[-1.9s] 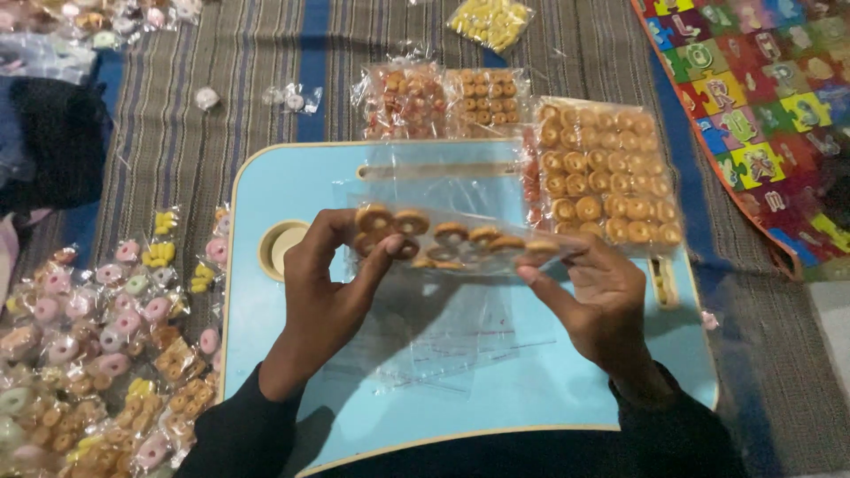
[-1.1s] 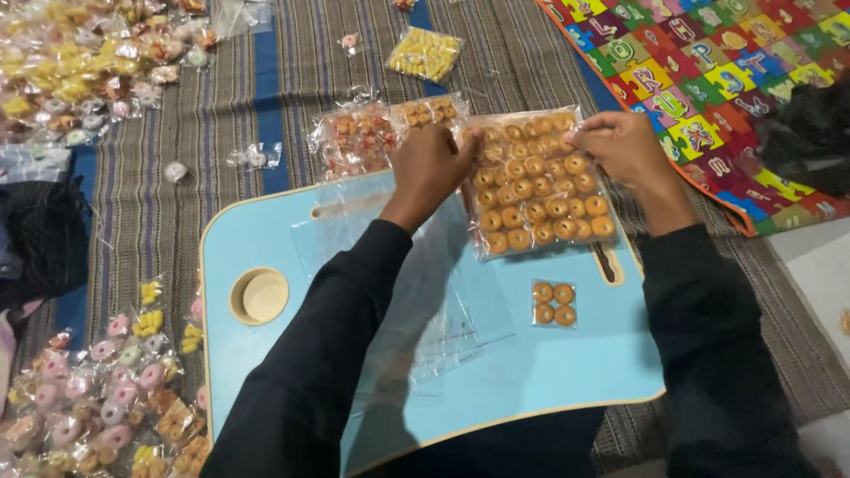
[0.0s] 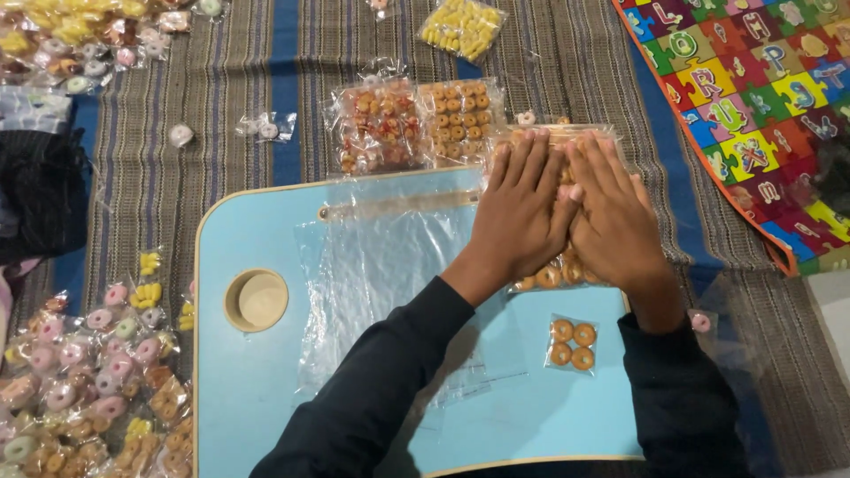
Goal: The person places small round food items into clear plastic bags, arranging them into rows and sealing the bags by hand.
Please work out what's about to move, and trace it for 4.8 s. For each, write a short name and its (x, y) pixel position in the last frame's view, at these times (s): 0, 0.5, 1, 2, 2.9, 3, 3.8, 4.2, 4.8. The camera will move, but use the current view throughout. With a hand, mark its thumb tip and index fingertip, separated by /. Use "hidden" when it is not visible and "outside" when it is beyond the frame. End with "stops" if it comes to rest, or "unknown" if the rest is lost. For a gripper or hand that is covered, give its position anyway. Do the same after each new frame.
large filled bag of brown ring snacks: (558, 210) (563, 211) (563, 213) (563, 214) (567, 207) (575, 206) (574, 213) (572, 215) (566, 215)
left hand: (579, 197)/(559, 152) (580, 199)/(561, 155) (575, 197)/(562, 154) (570, 196)/(561, 154) (575, 186)/(548, 116) (550, 162)/(520, 98) (520, 149)/(500, 140) (506, 128)/(475, 98) (533, 242)/(489, 272)
right hand: (569, 191)/(570, 144) (569, 193)/(574, 147) (573, 197)/(572, 149) (573, 199)/(572, 148) (589, 203)/(594, 125) (584, 209)/(617, 118) (648, 153)/(617, 138) (666, 154)/(634, 153) (611, 188)/(609, 231)

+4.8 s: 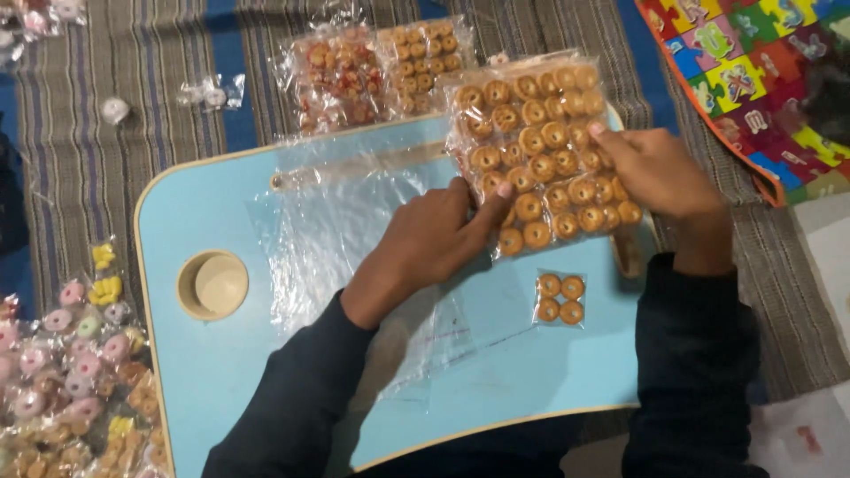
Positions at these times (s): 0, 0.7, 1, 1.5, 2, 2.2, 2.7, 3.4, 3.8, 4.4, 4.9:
small packet of four brown rings: (559, 299) (559, 299) (555, 304) (533, 306) (450, 383) (435, 392) (432, 371) (489, 350) (441, 404) (395, 316) (428, 405)
large clear plastic bag: hidden (362, 262) (362, 262) (362, 262) (359, 263) (362, 261) (354, 260) (359, 264) (419, 277) (355, 282) (357, 273)
left hand: (504, 191)/(459, 230) (452, 355)/(425, 346) (416, 368)/(407, 369) (378, 373)/(378, 384) (381, 364)/(383, 363) (382, 355)/(381, 365) (391, 356)/(385, 358) (344, 370)/(352, 362) (378, 451)/(384, 434) (354, 427)/(344, 400) (386, 362)/(384, 361)
right hand: (590, 124)/(589, 173) (671, 205)/(649, 201) (559, 320)/(565, 298) (543, 332)/(549, 319) (475, 389)/(472, 380) (460, 394)/(454, 387) (468, 381)/(464, 357) (511, 368)/(514, 340) (468, 387)/(450, 372) (408, 315)/(400, 306) (473, 391)/(473, 371)

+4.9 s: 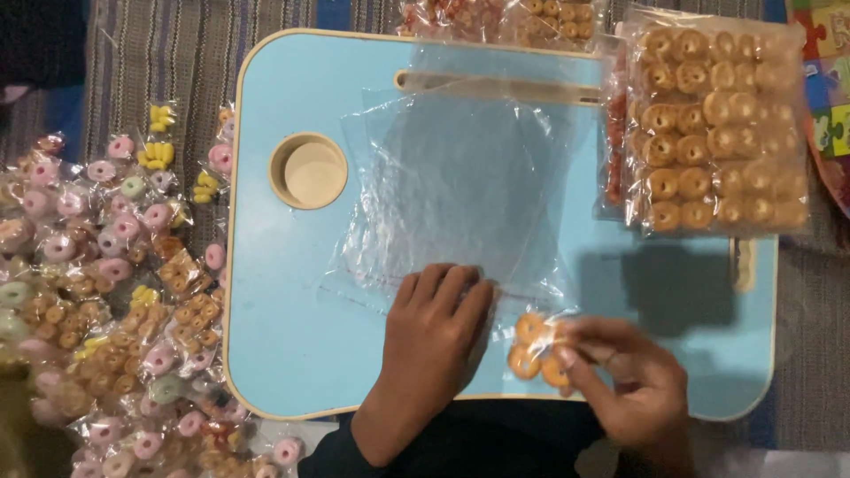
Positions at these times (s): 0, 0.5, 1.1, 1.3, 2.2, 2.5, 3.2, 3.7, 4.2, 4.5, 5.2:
small packet of four brown rings: (539, 351) (517, 302) (476, 126) (476, 126) (465, 235) (474, 213) (470, 211) (471, 195) (509, 148) stops
large clear plastic bag: (465, 199) (469, 201) (473, 198) (470, 203) (502, 295) (498, 288) (482, 286) (478, 274) (485, 254) stops
left hand: (488, 298)/(485, 296) (512, 322)/(487, 296) (493, 323)/(485, 320) (494, 319)/(484, 321) (433, 304)/(416, 276) (418, 301)/(405, 278) (413, 308)/(399, 277) (412, 299)/(399, 268) (403, 213)/(406, 163) (179, 199)/(164, 174) (146, 267)/(126, 229)
right hand: (563, 352)/(569, 333) (513, 340)/(530, 338) (500, 343)/(519, 292) (517, 337)/(513, 321) (458, 350)/(457, 292) (445, 336)/(454, 263) (434, 333)/(459, 266) (450, 328)/(453, 259) (529, 446)/(506, 389) (640, 311)/(621, 327) (632, 294)/(626, 300)

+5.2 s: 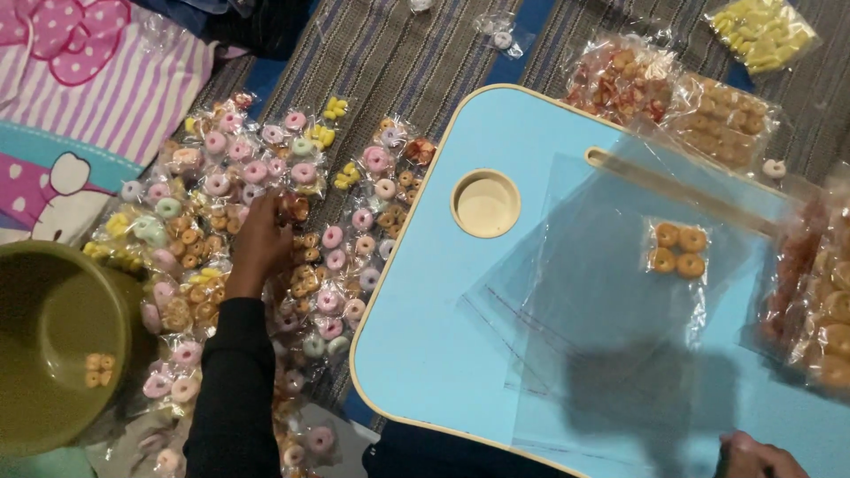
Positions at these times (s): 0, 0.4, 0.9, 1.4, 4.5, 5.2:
small packet of four brown rings: hidden hidden hidden hidden (301, 194) (391, 249)
left hand: (285, 228)/(284, 190) (303, 194)/(297, 155) (335, 198)/(303, 140) (335, 186)/(336, 167) (304, 196)/(291, 177) (351, 219)/(341, 198)

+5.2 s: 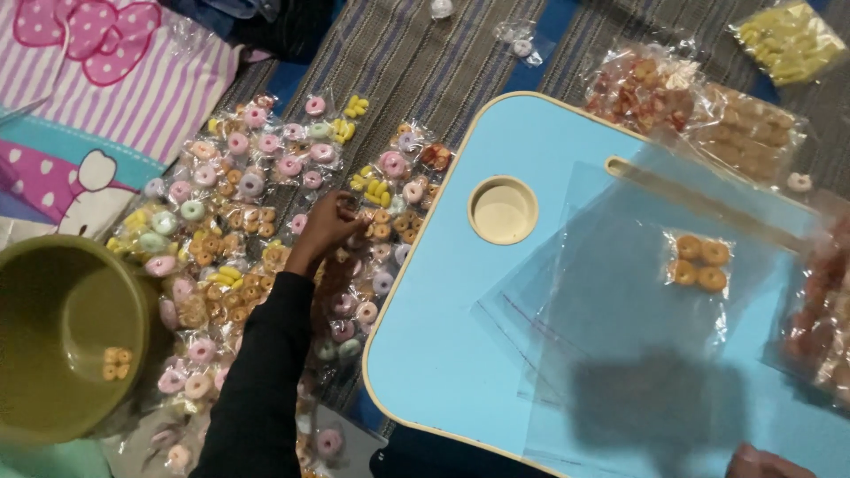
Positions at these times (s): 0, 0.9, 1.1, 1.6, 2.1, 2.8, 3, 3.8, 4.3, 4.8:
large clear plastic bag: (627, 352) (627, 352) (644, 333) (622, 326) (636, 329) (642, 323) (640, 322) (641, 313) (660, 314) (649, 326)
small packet of four brown rings: (404, 255) (705, 452) (750, 465) outside (697, 394) (618, 310) (619, 263) (647, 227) (634, 234) (634, 234)
small packet of four brown rings: (376, 223) (703, 464) outside (814, 424) (814, 424) (814, 424) (814, 424) (814, 424) (814, 424) outside
left hand: (365, 223)/(355, 202) (689, 457)/(691, 428) (654, 453)/(663, 398) (616, 441)/(592, 426) (650, 446)/(631, 438) (695, 464)/(674, 452) (695, 466)/(680, 458) (686, 308)/(717, 252) (691, 448)/(683, 381) (657, 433)/(650, 426)

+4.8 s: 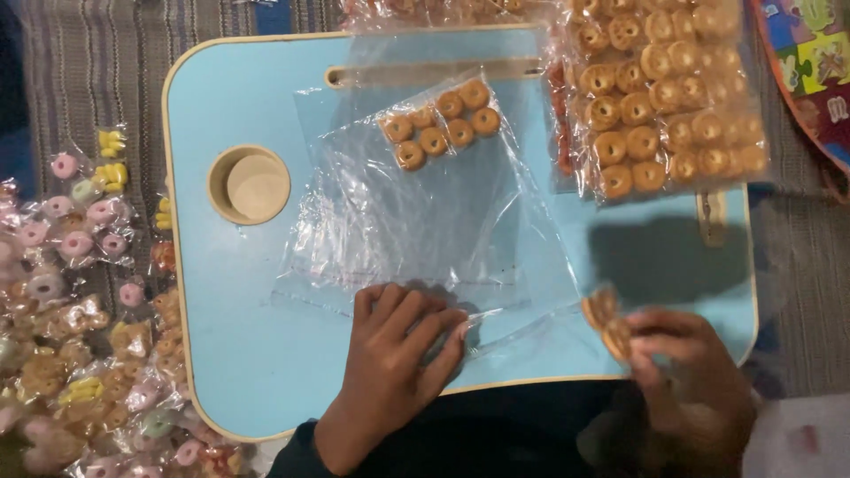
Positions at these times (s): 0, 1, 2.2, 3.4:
large clear plastic bag: (445, 219) (438, 215) (428, 218) (426, 212)
small packet of four brown rings: (608, 325) (413, 231) (368, 182) (361, 184)
left hand: (465, 322)/(457, 319) (460, 333)/(464, 315) (352, 137)/(361, 121) (354, 132)/(356, 129)
right hand: (636, 353)/(635, 342) (439, 321)/(413, 254) (391, 282)/(383, 203) (377, 278)/(365, 213)

